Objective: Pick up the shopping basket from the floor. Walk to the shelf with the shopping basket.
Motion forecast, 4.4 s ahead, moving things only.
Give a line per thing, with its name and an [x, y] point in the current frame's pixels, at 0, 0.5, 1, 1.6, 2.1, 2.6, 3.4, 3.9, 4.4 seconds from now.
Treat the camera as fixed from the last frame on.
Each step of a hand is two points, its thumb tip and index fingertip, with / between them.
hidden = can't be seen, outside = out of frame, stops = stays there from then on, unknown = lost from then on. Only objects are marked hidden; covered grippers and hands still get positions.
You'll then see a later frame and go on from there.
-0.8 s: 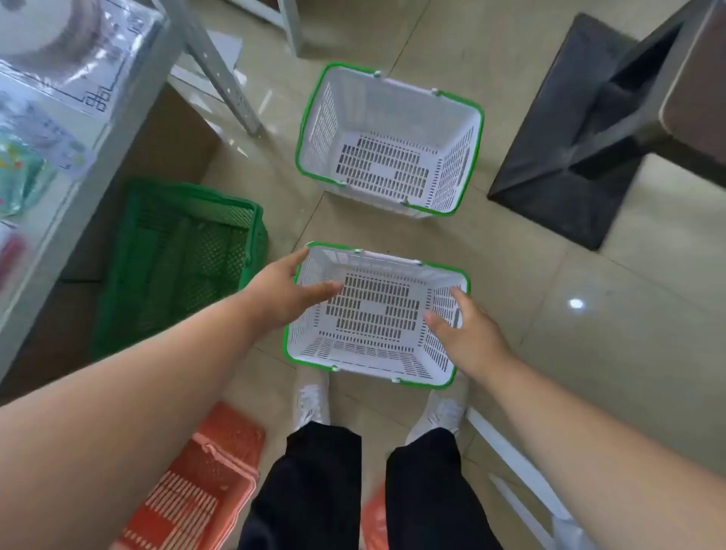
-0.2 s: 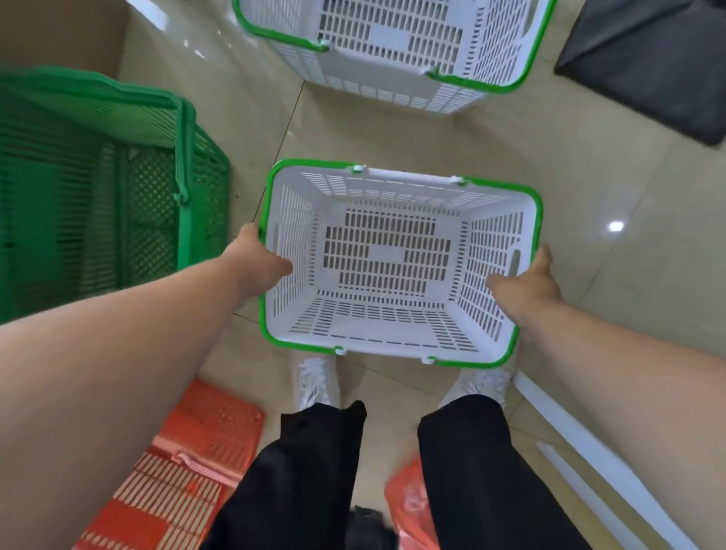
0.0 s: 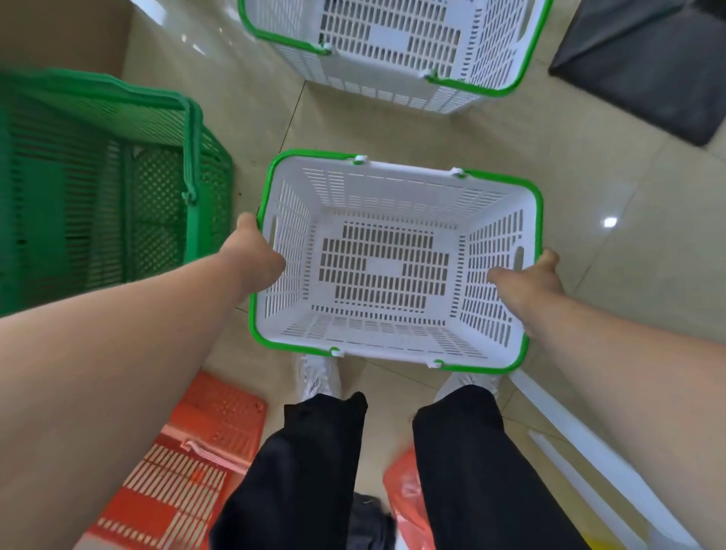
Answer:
white shopping basket with green handles: [391, 264] [362, 189] outside outside outside outside outside outside outside
left hand: [271, 258]/[264, 238] [94, 180]/[75, 129] outside outside outside outside outside outside outside
right hand: [494, 273]/[530, 256] [606, 198]/[663, 192] outside outside outside outside outside unknown

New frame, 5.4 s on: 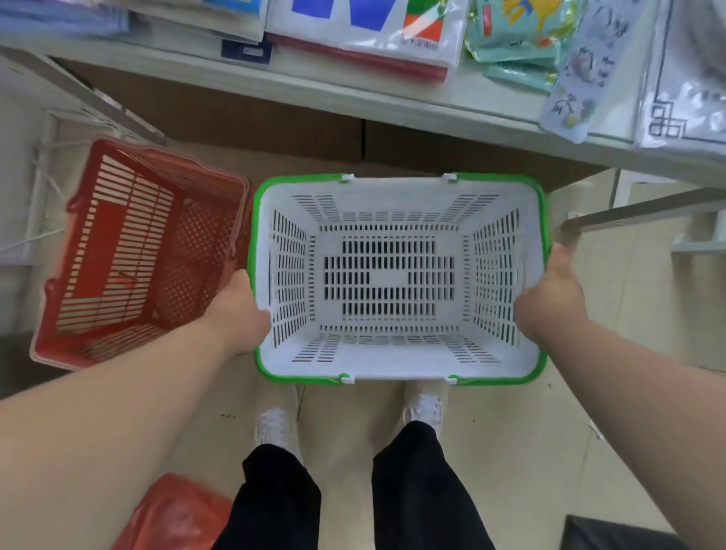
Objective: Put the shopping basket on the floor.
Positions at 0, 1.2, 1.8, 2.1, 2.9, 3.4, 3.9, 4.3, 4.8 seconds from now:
white shopping basket with green handles: [395, 278] [382, 320] [150, 337] outside [43, 279] [127, 277] [104, 276] outside outside
green shopping basket: hidden hidden [414, 218] [292, 186] [70, 229] [129, 233] [115, 229] [8, 231] [89, 255]
left hand: [264, 313]/[251, 293] [232, 351]/[249, 342] outside outside [33, 424]/[38, 418] [114, 382]/[101, 385] [80, 402]/[78, 393] outside outside
right hand: [527, 287]/[540, 253] [532, 318]/[536, 291] [453, 199]/[441, 143] [195, 134]/[192, 68] [71, 119]/[51, 98] [159, 168]/[152, 154] [139, 147]/[130, 143] outside outside

